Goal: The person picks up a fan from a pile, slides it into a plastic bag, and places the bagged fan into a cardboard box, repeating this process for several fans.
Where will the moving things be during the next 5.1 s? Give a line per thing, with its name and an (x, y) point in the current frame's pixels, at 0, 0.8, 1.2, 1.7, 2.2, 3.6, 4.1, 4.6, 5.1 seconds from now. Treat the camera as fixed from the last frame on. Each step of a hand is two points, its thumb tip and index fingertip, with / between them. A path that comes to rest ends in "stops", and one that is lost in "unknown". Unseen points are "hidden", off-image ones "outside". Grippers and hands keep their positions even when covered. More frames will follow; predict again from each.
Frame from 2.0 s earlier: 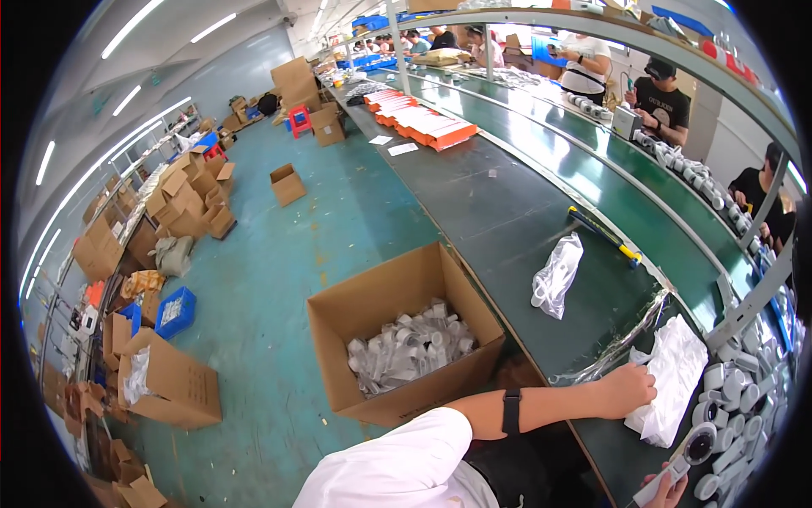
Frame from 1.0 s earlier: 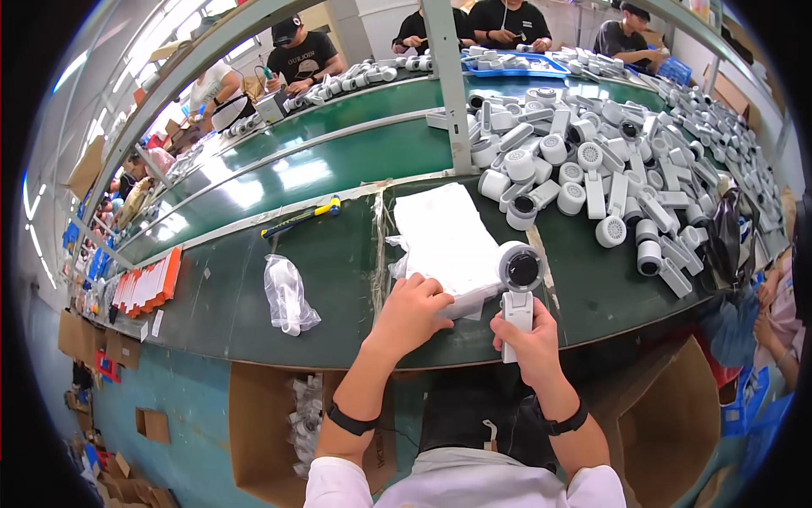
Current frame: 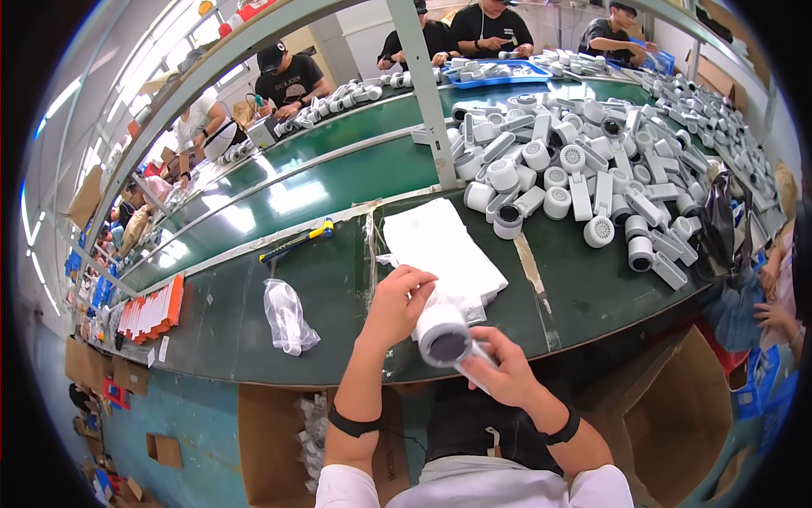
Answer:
white handheld fan: (454, 343) (446, 322) (444, 312) (454, 288) (443, 293) (414, 274) (400, 285) (382, 291) (391, 287)
clear plastic bag: (440, 282) (437, 284) (435, 287) (441, 277) (439, 300) (415, 280) (402, 290) (382, 294) (396, 293)
left hand: (429, 286)/(433, 279) (423, 289)/(429, 278) (420, 290)/(426, 280) (444, 312)/(459, 303) (424, 329)/(418, 307) (419, 318)/(420, 291) (403, 324)/(411, 286) (404, 327)/(398, 284) (413, 319)/(409, 289)
right hand: (463, 358)/(466, 333) (463, 335)/(465, 302) (459, 329)/(458, 295) (463, 306)/(472, 275) (448, 304)/(448, 284) (479, 312)/(478, 297) (477, 320)/(481, 308) (472, 336)/(474, 324) (461, 342)/(466, 341)

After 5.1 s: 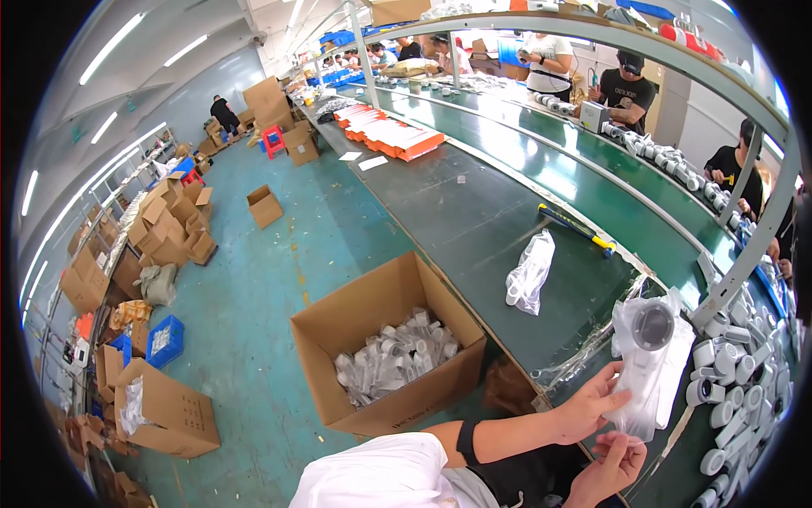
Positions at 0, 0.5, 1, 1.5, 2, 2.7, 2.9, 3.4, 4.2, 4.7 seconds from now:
white handheld fan: (644, 356) (575, 314) (546, 298) (546, 281) stops
white handheld fan: (707, 391) (707, 391) (707, 391) (707, 391) (707, 391) (707, 391) (707, 391) (697, 392) (673, 423) (675, 409)
clear plastic bag: (643, 363) (575, 317) (550, 299) (548, 282) stops
left hand: (628, 390)/(637, 366) (550, 337)/(551, 313) (519, 314)/(522, 293) (512, 315)/(514, 290) (498, 297)/(498, 277) (527, 312)/(532, 268) (582, 390)/(608, 367) (590, 409)/(612, 405) (636, 399)/(638, 391) (640, 378)/(640, 375)
right hand: (623, 434)/(623, 437) (622, 450)/(623, 451) (618, 451)/(617, 455) (615, 452)/(615, 456) (612, 452)/(612, 455) (691, 428)/(706, 417) (709, 409)/(721, 390) (694, 408)/(707, 388) (638, 416)/(647, 417) (644, 412)/(651, 413)

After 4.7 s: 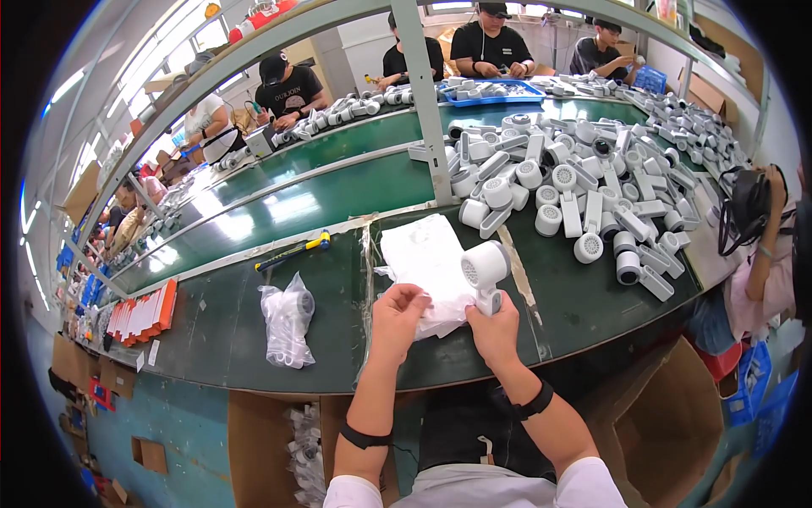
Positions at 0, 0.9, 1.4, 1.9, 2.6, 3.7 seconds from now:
white handheld fan: (486, 279) (459, 342) (478, 314) (504, 274) (495, 299) (378, 320)
clear plastic bag: (434, 287) (447, 291) (450, 298) (497, 274) (494, 296) (380, 321)
left hand: (430, 297)/(427, 295) (445, 296)/(443, 291) (457, 306)/(457, 297) (488, 345)/(498, 332) (475, 332)/(477, 303) (351, 347)/(371, 335)
right hand: (471, 305)/(478, 298) (472, 359)/(484, 304) (479, 326)/(486, 287) (495, 305)/(515, 270) (481, 320)/(501, 291) (425, 370)/(430, 342)

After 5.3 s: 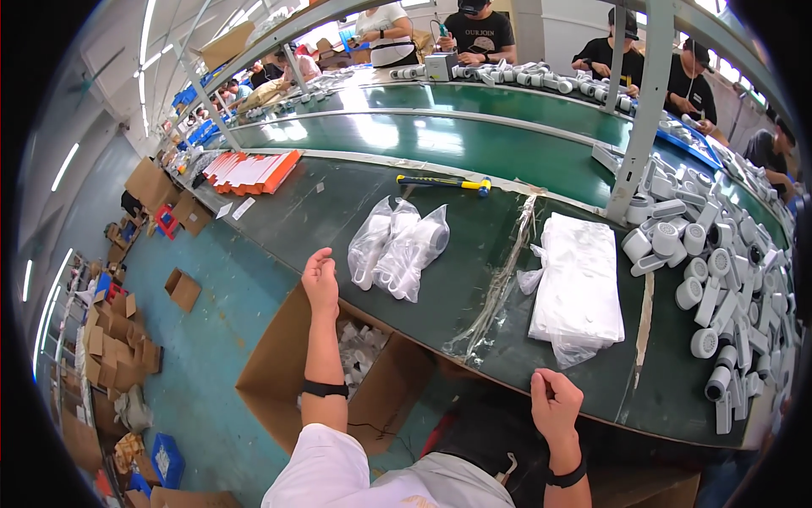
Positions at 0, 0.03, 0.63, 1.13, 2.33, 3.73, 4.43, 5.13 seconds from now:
white handheld fan: (710, 330) (710, 330) (710, 330) (710, 330) (703, 339) (621, 363) (626, 375) (574, 391)
clear plastic bag: hidden hidden hidden hidden (575, 304) (587, 301) (582, 309) (589, 332)
left hand: (343, 263)/(335, 248) (341, 264)/(333, 248) (325, 265)/(324, 260) (349, 275)/(350, 262) (549, 344)/(563, 339) (576, 351)/(585, 330) (568, 341)/(579, 328) (587, 355)/(595, 352)
right hand: (536, 375)/(539, 373) (536, 374)/(538, 373) (533, 377)/(535, 376) (592, 383)/(595, 379) (706, 355)/(718, 332) (598, 360)/(607, 354) (601, 369)/(609, 365) (575, 415)/(600, 363)

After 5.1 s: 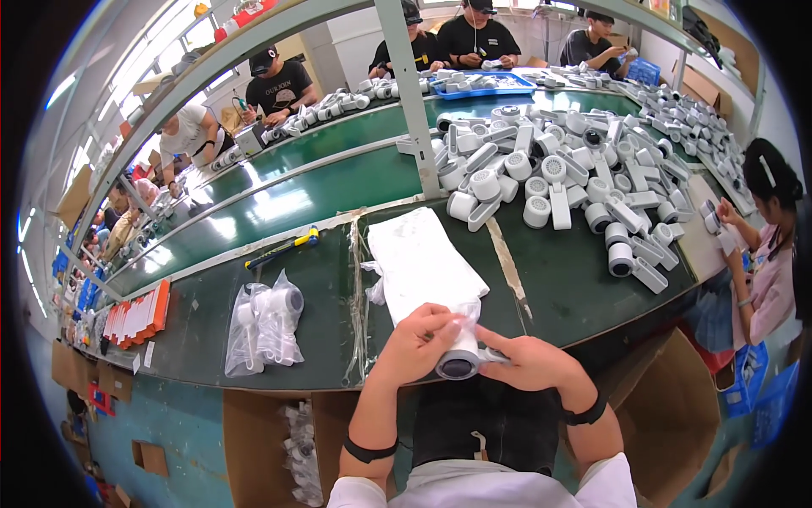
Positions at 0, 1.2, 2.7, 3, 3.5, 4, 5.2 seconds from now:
white handheld fan: (471, 356) (458, 317) (237, 338) stops
white handheld fan: (632, 265) (632, 265) (632, 265) (632, 265) (634, 269) (575, 298) (508, 321)
clear plastic bag: (444, 305) (457, 318) (237, 338) stops
left hand: (451, 324)/(460, 317) (441, 344)/(439, 323) (239, 355)/(225, 349) (230, 343)/(212, 334) (429, 322)/(422, 305) (435, 316)/(426, 310) (424, 294)/(422, 290)
right hand: (484, 373)/(478, 321) (463, 325)/(459, 309) (451, 352)/(456, 343) (463, 351)/(468, 341) (639, 283)/(650, 263) (572, 313)/(576, 301) (506, 338)/(511, 323)

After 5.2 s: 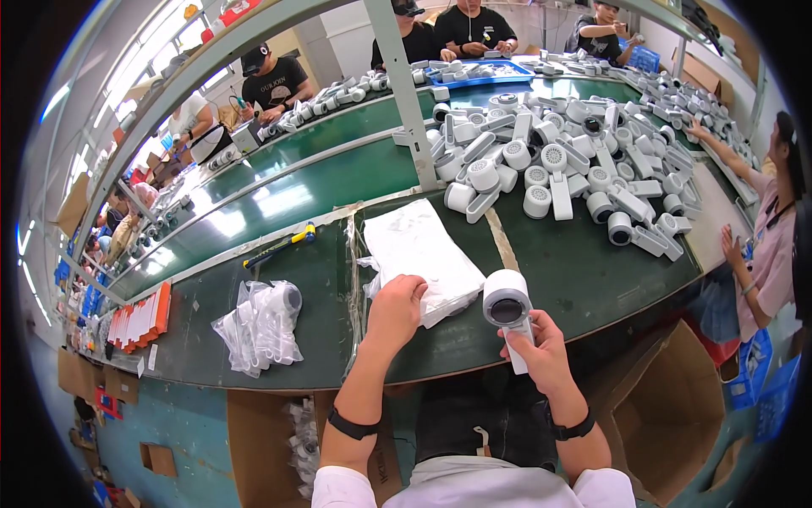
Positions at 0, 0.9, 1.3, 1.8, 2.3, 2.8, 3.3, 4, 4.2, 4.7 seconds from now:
white handheld fan: (510, 315) (501, 321) (500, 323) (490, 334) (497, 285) (496, 283) (509, 354) (487, 329) (491, 316) (480, 325)
clear plastic bag: (421, 267) (420, 266) (419, 268) (423, 267) (423, 279) (426, 283) (439, 284) (427, 299) (436, 297) (472, 314)
left hand: (424, 288)/(421, 285) (417, 289)/(417, 283) (417, 285)/(417, 280) (431, 300)/(429, 298) (429, 314)/(428, 312) (440, 315)/(439, 312) (454, 314)/(453, 311) (441, 340)/(446, 315) (459, 337)/(463, 310) (452, 349)/(464, 333)
right hand: (508, 333)/(514, 317) (498, 339)/(505, 324) (498, 342)/(502, 327) (483, 357)/(489, 327) (465, 309)/(484, 299) (472, 311)/(486, 297) (517, 372)/(517, 330) (493, 336)/(488, 311) (498, 326)/(502, 299) (481, 327)/(496, 294)

